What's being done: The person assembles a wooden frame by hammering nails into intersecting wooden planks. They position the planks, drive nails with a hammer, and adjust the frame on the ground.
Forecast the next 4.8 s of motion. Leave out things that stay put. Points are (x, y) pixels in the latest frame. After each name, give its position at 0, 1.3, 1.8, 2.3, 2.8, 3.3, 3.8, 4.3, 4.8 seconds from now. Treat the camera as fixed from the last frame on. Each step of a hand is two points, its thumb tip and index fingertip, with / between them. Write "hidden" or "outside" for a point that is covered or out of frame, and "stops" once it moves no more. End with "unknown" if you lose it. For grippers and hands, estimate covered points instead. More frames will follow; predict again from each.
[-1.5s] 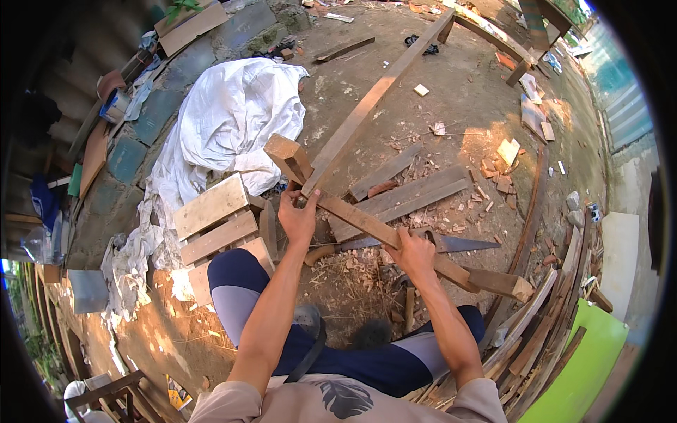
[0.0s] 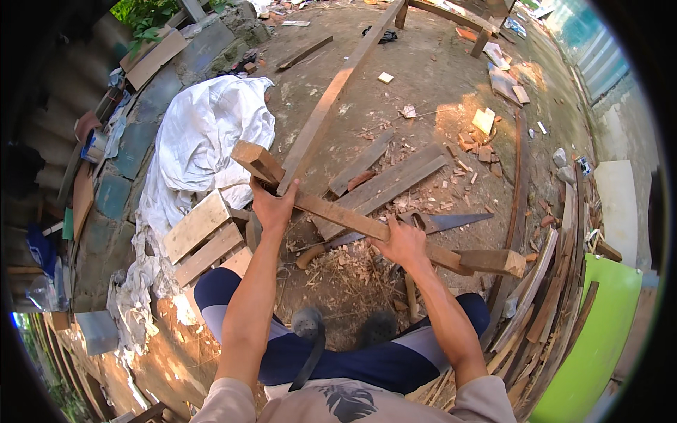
wooden frame: (347, 219) (348, 217) (348, 214) (351, 215) (354, 216) (383, 220) (394, 234) stops
left hand: (297, 182)/(257, 171) (257, 175)/(259, 163) (305, 186)/(259, 156) (302, 185)/(265, 163) (302, 185)/(264, 162) (315, 172)/(263, 171) (344, 175)/(293, 167) (343, 189)/(303, 168) (328, 190)/(290, 167)
right hand: (371, 240)/(393, 225) (378, 238)/(403, 219) (380, 239)/(411, 226) (383, 240)/(411, 227) (382, 238)/(409, 227) (529, 218)/(544, 220) (516, 229)/(513, 227) (494, 247)/(512, 226) (481, 248)/(504, 230)

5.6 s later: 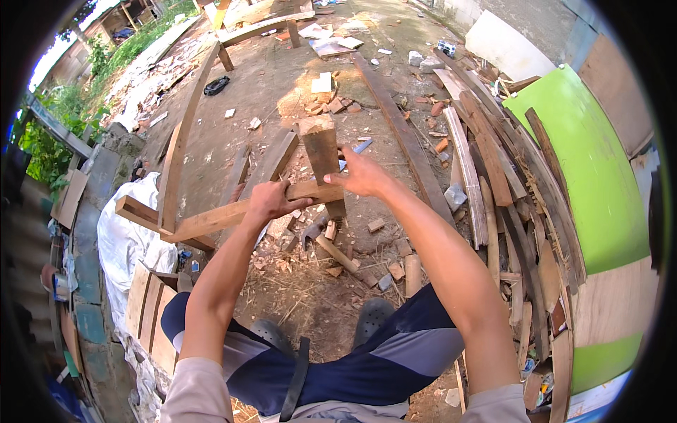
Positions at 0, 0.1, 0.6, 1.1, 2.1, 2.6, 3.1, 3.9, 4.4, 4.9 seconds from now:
machete with wooden handle: (258, 239) (258, 239) (258, 239) (258, 239) (258, 239) (258, 239) (258, 239) (255, 254) (261, 258) (257, 253)
small wooden block: (280, 226) (280, 226) (280, 226) (280, 226) (280, 226) (280, 226) (280, 226) (281, 230) (282, 234) (292, 266)
left hand: (310, 206)/(284, 195) (313, 205)/(284, 196) (316, 206)/(287, 195) (318, 206)/(290, 196) (317, 203)/(291, 192) (255, 157)/(267, 183) (195, 193)/(199, 213) (254, 278)/(239, 269) (261, 285)/(248, 276) (262, 277)/(250, 277)
right hand: (327, 178)/(343, 148) (326, 172)/(342, 147) (333, 170)/(345, 151) (338, 184)/(346, 167) (343, 177)/(351, 171) (356, 203)/(372, 205) (317, 236)/(324, 235) (285, 253)/(286, 217) (287, 246)/(288, 217) (297, 271)/(289, 246)

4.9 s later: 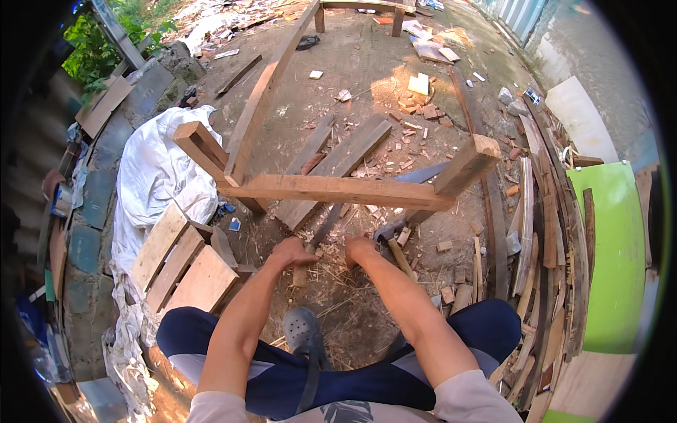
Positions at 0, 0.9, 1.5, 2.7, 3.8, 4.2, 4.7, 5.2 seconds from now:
wooden frame: (333, 189) (333, 189) (338, 185) (332, 188) (319, 171) (319, 171) (319, 171) (313, 169)
machete with wooden handle: (320, 233) (368, 227) (424, 260) (457, 253) hidden hidden hidden hidden
left hand: (318, 260)/(299, 254) (339, 225)/(313, 224) (251, 165)/(208, 161) (245, 166)/(202, 169) (331, 371)/(308, 352) (314, 400)/(302, 394) (221, 236)/(200, 244) (230, 170)/(203, 175)
right hand: (352, 264)/(350, 234) (377, 253)/(390, 247) (436, 287)/(444, 283) (396, 243)/(403, 243) (378, 394)/(391, 387) (313, 381)/(326, 389) (293, 300)/(301, 307) (367, 240)/(370, 252)

